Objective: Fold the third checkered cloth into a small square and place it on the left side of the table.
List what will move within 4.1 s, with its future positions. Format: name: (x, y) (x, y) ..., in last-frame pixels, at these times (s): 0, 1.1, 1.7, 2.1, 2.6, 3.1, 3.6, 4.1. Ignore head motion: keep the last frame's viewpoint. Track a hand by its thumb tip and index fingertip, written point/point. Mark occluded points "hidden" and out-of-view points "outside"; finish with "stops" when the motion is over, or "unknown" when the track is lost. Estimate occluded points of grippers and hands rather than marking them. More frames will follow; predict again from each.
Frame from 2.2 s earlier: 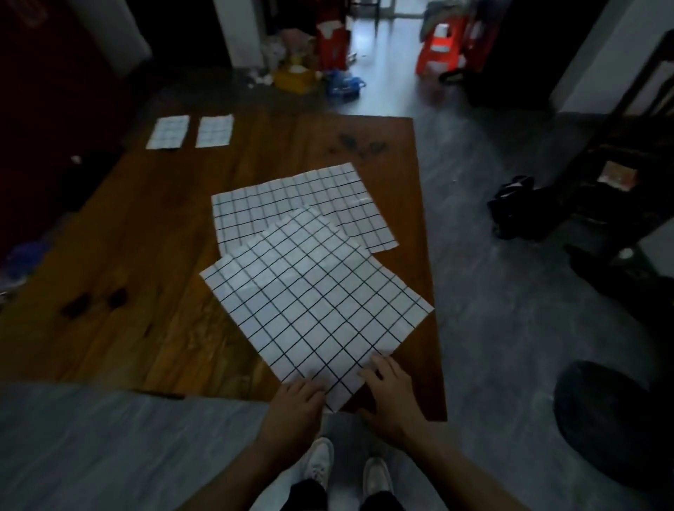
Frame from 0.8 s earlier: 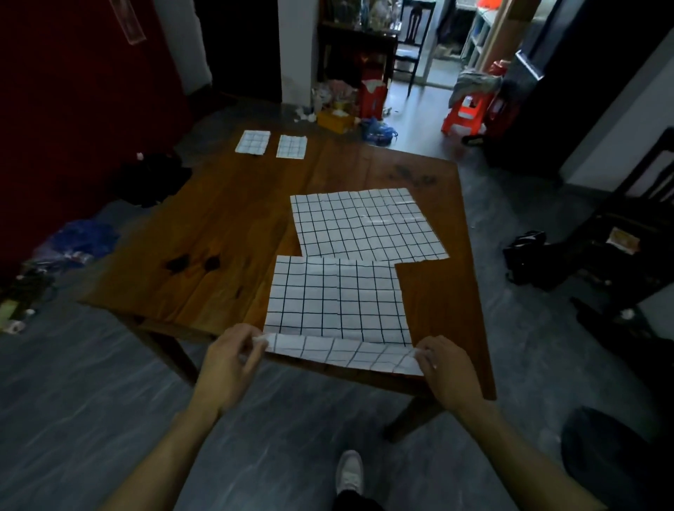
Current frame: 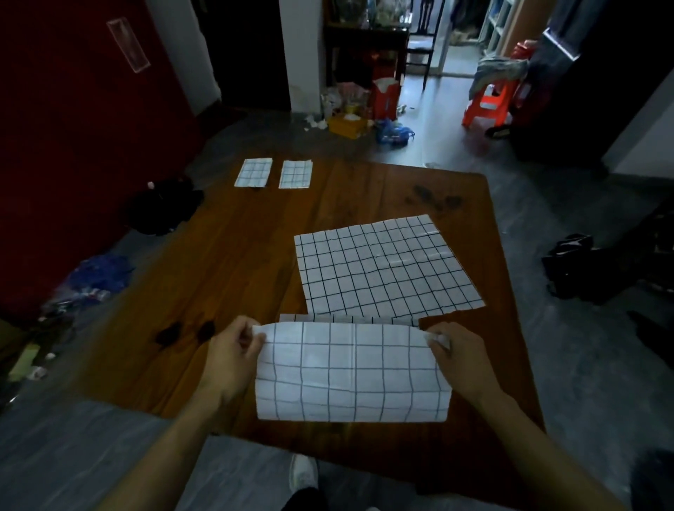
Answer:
white checkered cloth: (353, 371) (344, 360) (346, 361) (340, 358) (344, 361) (342, 362) stops
left hand: (261, 335)/(264, 334) (297, 341)/(298, 333) (312, 399)/(318, 364) (316, 394)/(326, 359) (316, 414)/(317, 370) (279, 397)/(280, 376) (250, 420)/(269, 392) (276, 377)/(277, 378)
right hand: (430, 339)/(426, 341) (396, 353)/(397, 328) (363, 404)/(361, 370) (342, 396)/(347, 361) (347, 408)/(356, 372) (396, 422)/(403, 386) (408, 422)/(411, 395) (363, 404)/(377, 380)

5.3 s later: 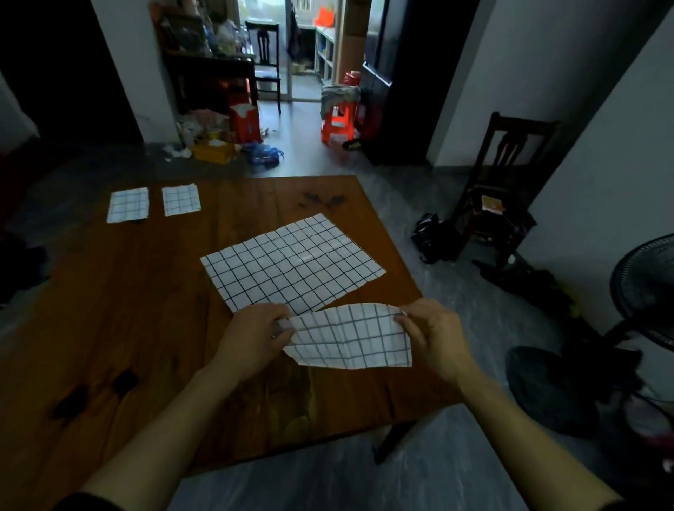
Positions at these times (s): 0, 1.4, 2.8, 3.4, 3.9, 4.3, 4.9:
white checkered cloth: (350, 337) (378, 319) (335, 304) (339, 311) (336, 309) (331, 314) (340, 308)
left hand: (293, 332)/(293, 328) (331, 263)/(331, 263) (306, 282)/(309, 278) (329, 303)/(334, 276) (317, 282)/(319, 273) (318, 289)/(324, 271) (341, 266)/(340, 265)
right hand: (400, 317)/(391, 315) (422, 263)/(424, 267) (364, 296)/(366, 285) (342, 311)/(350, 284) (363, 309)/(369, 289) (360, 302)/(367, 286) (348, 291)/(345, 286)

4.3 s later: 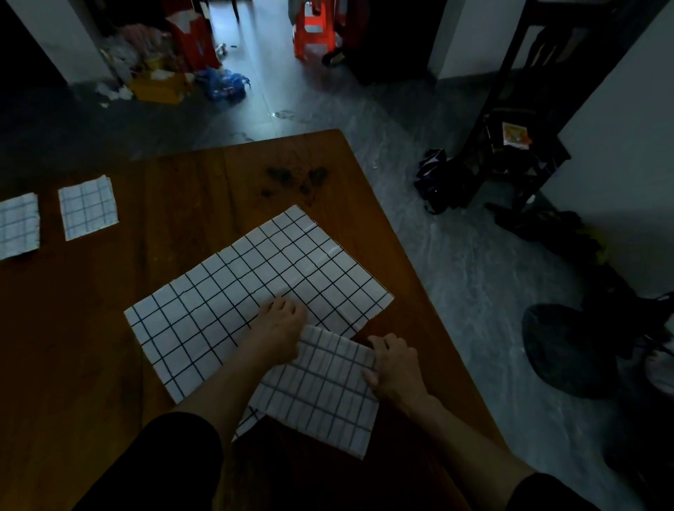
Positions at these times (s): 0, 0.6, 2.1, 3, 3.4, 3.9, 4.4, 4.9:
white checkered cloth: (321, 388) (333, 402) (367, 417) (368, 407) stops
left hand: (299, 346)/(305, 312) (328, 333)/(326, 333) (337, 384)/(339, 384) (360, 431)/(365, 377) (336, 424)/(334, 378) (338, 393)/(339, 353) (340, 381)/(340, 369) (341, 377)/(344, 384)
right hand: (361, 365)/(369, 334) (342, 361)/(337, 350) (415, 386)/(411, 385) (379, 424)/(376, 373) (405, 427)/(397, 378) (406, 421)/(399, 386) (400, 386)/(396, 374) (390, 381)/(384, 364)

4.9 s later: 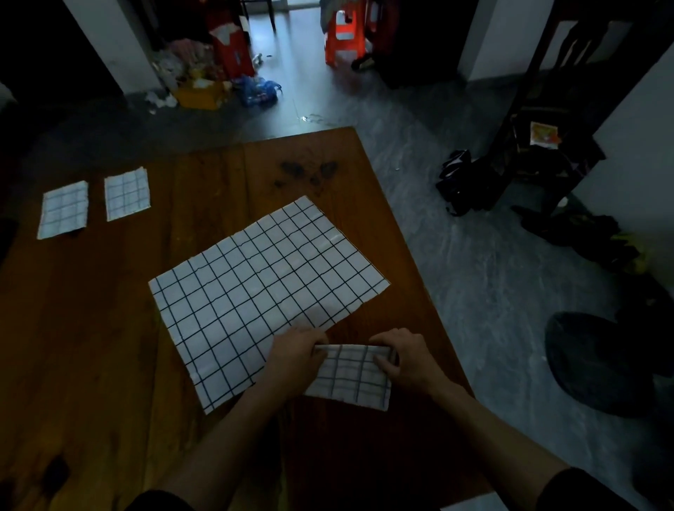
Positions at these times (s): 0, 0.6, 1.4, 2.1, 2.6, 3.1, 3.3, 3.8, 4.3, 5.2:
white checkered cloth: (352, 375) (334, 326) (346, 386) (322, 508) outside hidden hidden hidden outside outside
left hand: (327, 346)/(328, 352) (320, 324)/(323, 326) (327, 359)/(325, 357) outside outside unknown
right hand: (375, 355)/(371, 340) (343, 313)/(344, 311) (385, 370)/(383, 373) (390, 435)/(391, 443) outside unknown

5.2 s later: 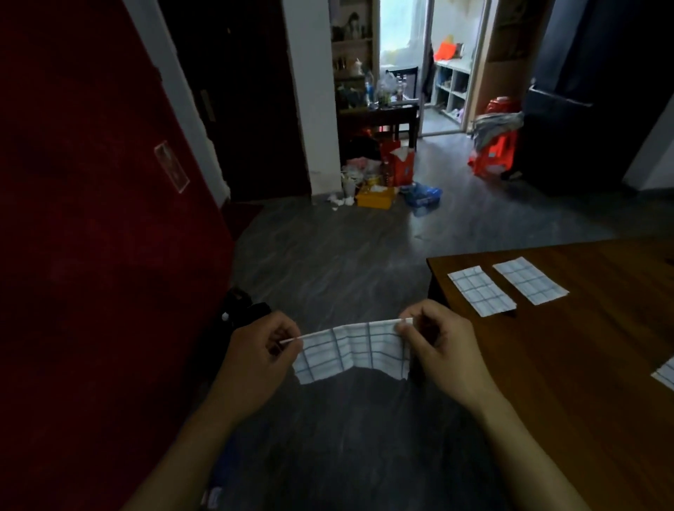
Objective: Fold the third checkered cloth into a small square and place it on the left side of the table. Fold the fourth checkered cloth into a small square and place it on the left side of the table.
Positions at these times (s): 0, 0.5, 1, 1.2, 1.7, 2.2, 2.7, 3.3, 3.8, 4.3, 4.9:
white checkered cloth: (353, 348) (389, 257) (377, 185) (380, 177) (425, 160) (479, 155) (503, 170) (571, 230) (570, 268) stops
left hand: (297, 343)/(298, 345) (351, 237)/(350, 235) (347, 172)/(345, 169) (355, 161)/(352, 158) (407, 143)/(406, 140) (469, 136)/(466, 132) (507, 146)/(504, 142) (577, 200)/(577, 197) (578, 236)/(579, 234) (597, 228)/(606, 230) (644, 165)/(651, 164)
right hand: (401, 324)/(401, 327) (426, 235)/(425, 237) (399, 167)/(396, 166) (403, 160)/(399, 157) (448, 148)/(445, 146) (499, 145)/(498, 144) (514, 162)/(514, 159) (604, 221)/(609, 222) (608, 268)/(617, 268) (615, 266)/(630, 272) (653, 188)/(664, 184)

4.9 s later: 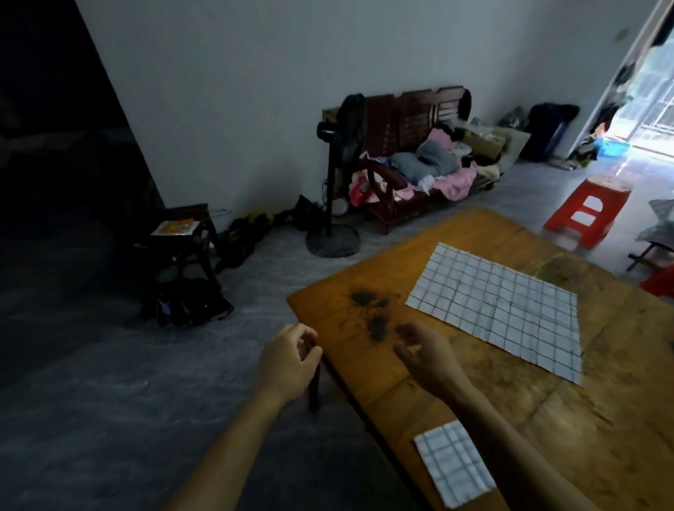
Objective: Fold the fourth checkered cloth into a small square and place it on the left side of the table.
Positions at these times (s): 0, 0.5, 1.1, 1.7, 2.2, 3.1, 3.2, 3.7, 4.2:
left hand: (321, 344)/(318, 335) (205, 304)/(202, 289) (239, 202)/(239, 195) (289, 168)/(292, 165) (343, 155)/(348, 153) (444, 207)/(452, 208) (447, 212)/(455, 214) (445, 237)/(456, 242) (442, 247)/(449, 252)
right hand: (395, 345)/(392, 331) (273, 296)/(275, 284) (296, 209)/(300, 201) (332, 188)/(339, 183) (359, 178)/(366, 172) (444, 240)/(454, 243) (441, 245)/(451, 249) (421, 267)/(433, 272) (420, 277)/(435, 284)

